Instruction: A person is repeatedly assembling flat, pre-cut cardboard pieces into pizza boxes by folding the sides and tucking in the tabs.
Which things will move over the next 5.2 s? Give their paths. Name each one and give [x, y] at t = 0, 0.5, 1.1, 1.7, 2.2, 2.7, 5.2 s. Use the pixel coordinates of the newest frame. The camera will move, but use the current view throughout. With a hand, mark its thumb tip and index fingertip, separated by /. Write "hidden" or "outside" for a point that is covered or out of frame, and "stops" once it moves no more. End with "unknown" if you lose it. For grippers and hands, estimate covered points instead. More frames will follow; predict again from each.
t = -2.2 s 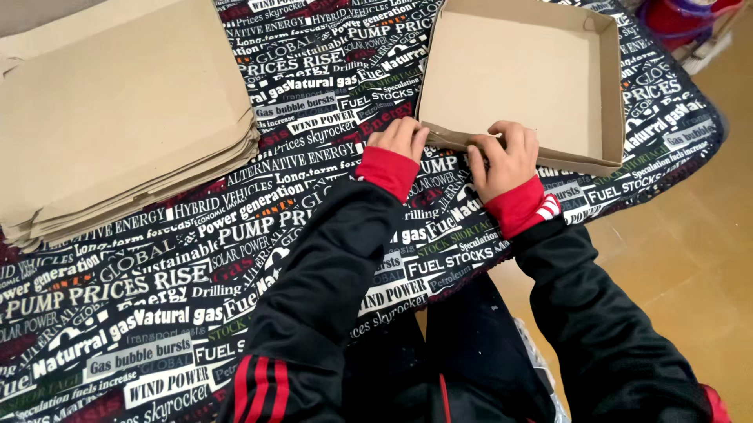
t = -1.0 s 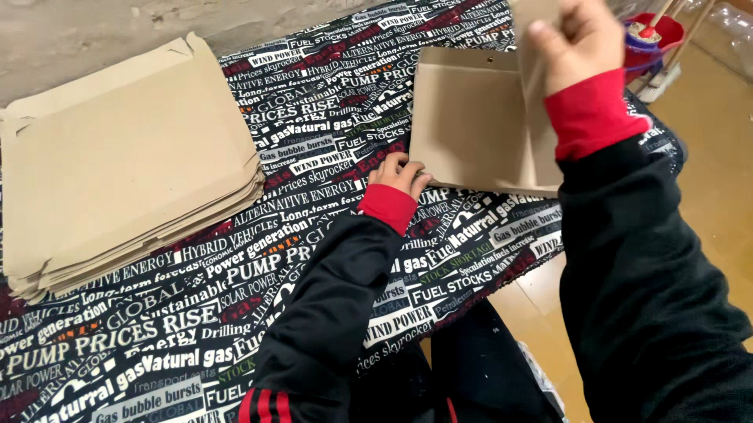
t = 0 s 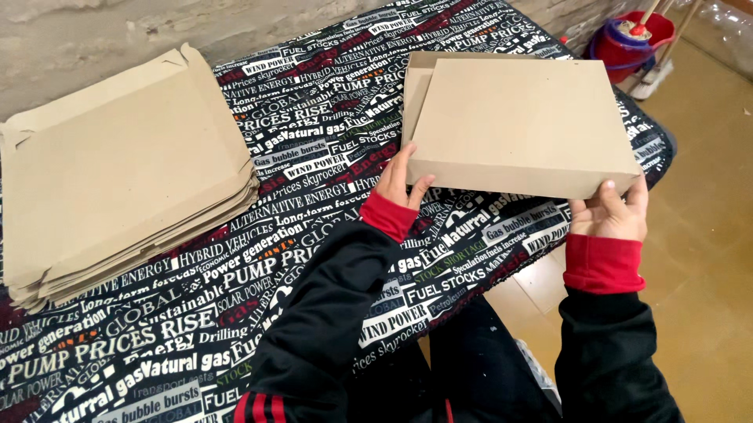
brown cardboard pizza box: [518, 123] [507, 122] [502, 118] [494, 121] [486, 110] [150, 127] outside
left hand: [430, 176]/[410, 145] [407, 170]/[414, 151] [417, 162]/[418, 150] [430, 198]/[418, 156] [378, 185]/[366, 154] [111, 276]/[127, 284] [152, 244]/[127, 207]
right hand: [605, 182]/[633, 162] [610, 172]/[617, 158] [589, 173]/[601, 163] [563, 185]/[574, 171] [589, 177]/[597, 167] [501, 209]/[492, 212] [500, 202]/[498, 202]

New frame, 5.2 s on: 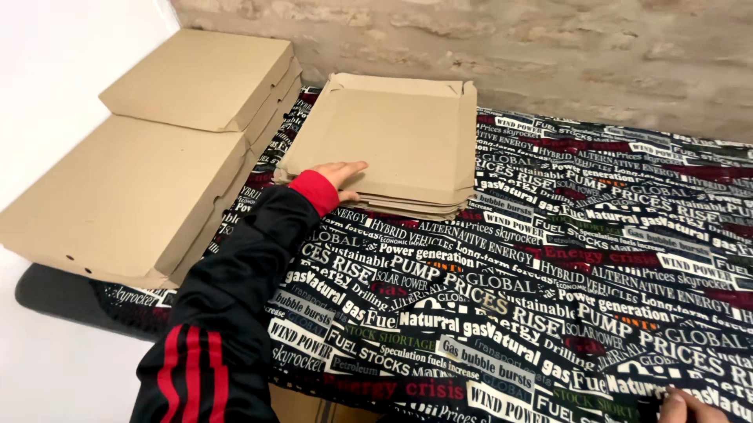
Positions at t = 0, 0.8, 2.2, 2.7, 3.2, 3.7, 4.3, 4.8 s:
brown cardboard pizza box: [386, 135] [591, 220] [646, 236] [644, 237] [643, 236] [647, 236] [653, 240] [669, 243]
left hand: [360, 198]/[365, 165] [551, 270]/[563, 270] [544, 283]/[550, 261] [547, 289]/[552, 266] [516, 277]/[523, 254] [536, 262]/[535, 257] [545, 268]/[544, 263] [535, 259]/[528, 244]
right hand: [694, 391]/[688, 388] [665, 398]/[662, 393] [592, 318]/[611, 297] [604, 319]/[611, 306] [617, 307]/[618, 304] [614, 292]/[619, 296] [612, 296]/[618, 301] [590, 303]/[607, 284]

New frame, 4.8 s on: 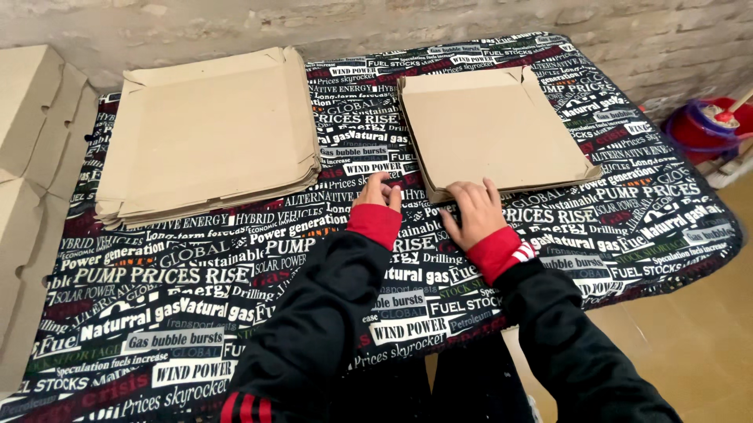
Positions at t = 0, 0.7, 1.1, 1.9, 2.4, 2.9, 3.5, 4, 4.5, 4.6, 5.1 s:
brown cardboard pizza box: [492, 132] [490, 141] [514, 131] [493, 144] [490, 146] [491, 148] [492, 146] stops
left hand: [396, 187]/[387, 177] [396, 191]/[392, 185] [393, 191]/[395, 191] [407, 198]/[404, 178] [404, 203]/[395, 177] [411, 208]/[407, 177] [416, 210]/[423, 186] [399, 192]/[404, 187] [410, 190]/[408, 186] [411, 192]/[408, 188] [418, 195]/[410, 186]
right hand: [452, 206]/[457, 185] [471, 221]/[466, 212] [533, 217]/[539, 194] [476, 200]/[472, 188] [467, 198]/[457, 189] [464, 204]/[458, 186] [463, 205]/[457, 188] [461, 197]/[467, 200] [457, 197]/[465, 200] stops

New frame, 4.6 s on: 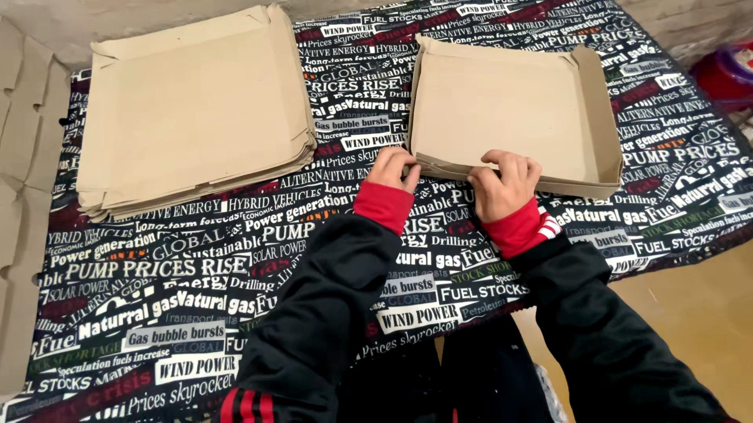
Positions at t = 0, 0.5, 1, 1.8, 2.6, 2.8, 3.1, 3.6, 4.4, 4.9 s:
brown cardboard pizza box: [513, 113] [513, 114] [511, 116] [511, 103] [539, 108] [539, 107] [544, 106] [552, 104] [532, 124] [573, 113]
left hand: [417, 167]/[414, 163] [425, 170]/[415, 160] [422, 171]/[407, 154] [381, 144]/[382, 141] [400, 157]/[400, 150] [409, 166]/[410, 160] [434, 158]/[432, 149] [456, 150]/[461, 145] [402, 138]/[410, 124] [386, 136]/[395, 124]
right hand: [468, 172]/[477, 176] [466, 174]/[474, 178] [461, 177]/[470, 181] [622, 172]/[629, 161] [517, 177]/[525, 160] [488, 159]/[493, 154] [494, 152]/[498, 154] [497, 151]/[501, 155] [486, 194]/[471, 184] [649, 198]/[664, 177]

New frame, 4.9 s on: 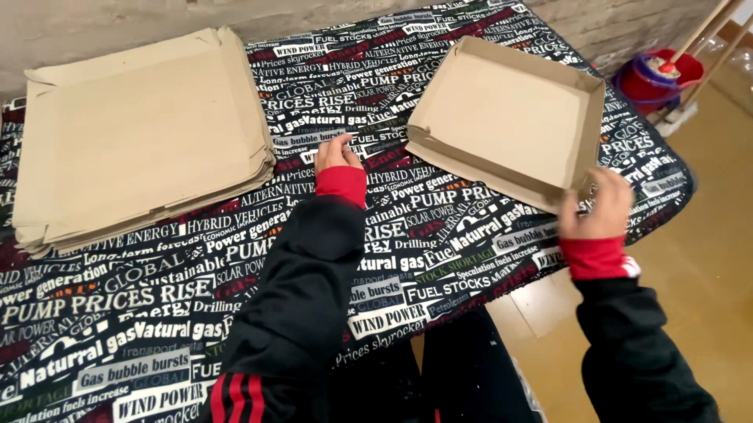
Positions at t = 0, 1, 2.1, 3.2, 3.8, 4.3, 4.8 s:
left hand: [344, 151]/[351, 139] [388, 160]/[393, 149] [408, 181]/[404, 153] [416, 185]/[421, 149] [406, 167]/[407, 161] [417, 170]/[415, 167] [413, 166]/[410, 167]
right hand: [581, 191]/[590, 171] [460, 176]/[458, 158] [444, 183]/[441, 157] [447, 177]/[447, 171] [449, 171]/[454, 176] [443, 173]/[448, 178] [436, 178]/[443, 181]

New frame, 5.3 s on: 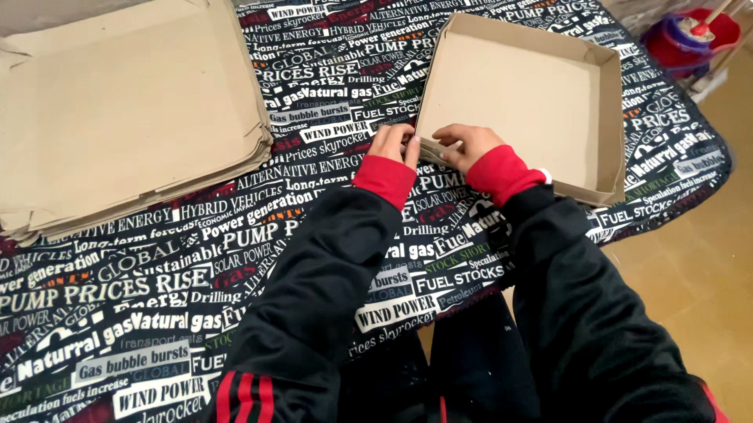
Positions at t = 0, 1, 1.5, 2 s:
brown cardboard pizza box: [524, 106] [531, 99] [549, 109] [536, 104]
left hand: [414, 137]/[411, 132] [458, 159]/[439, 129] [441, 159]/[422, 114] [433, 139]/[427, 122]

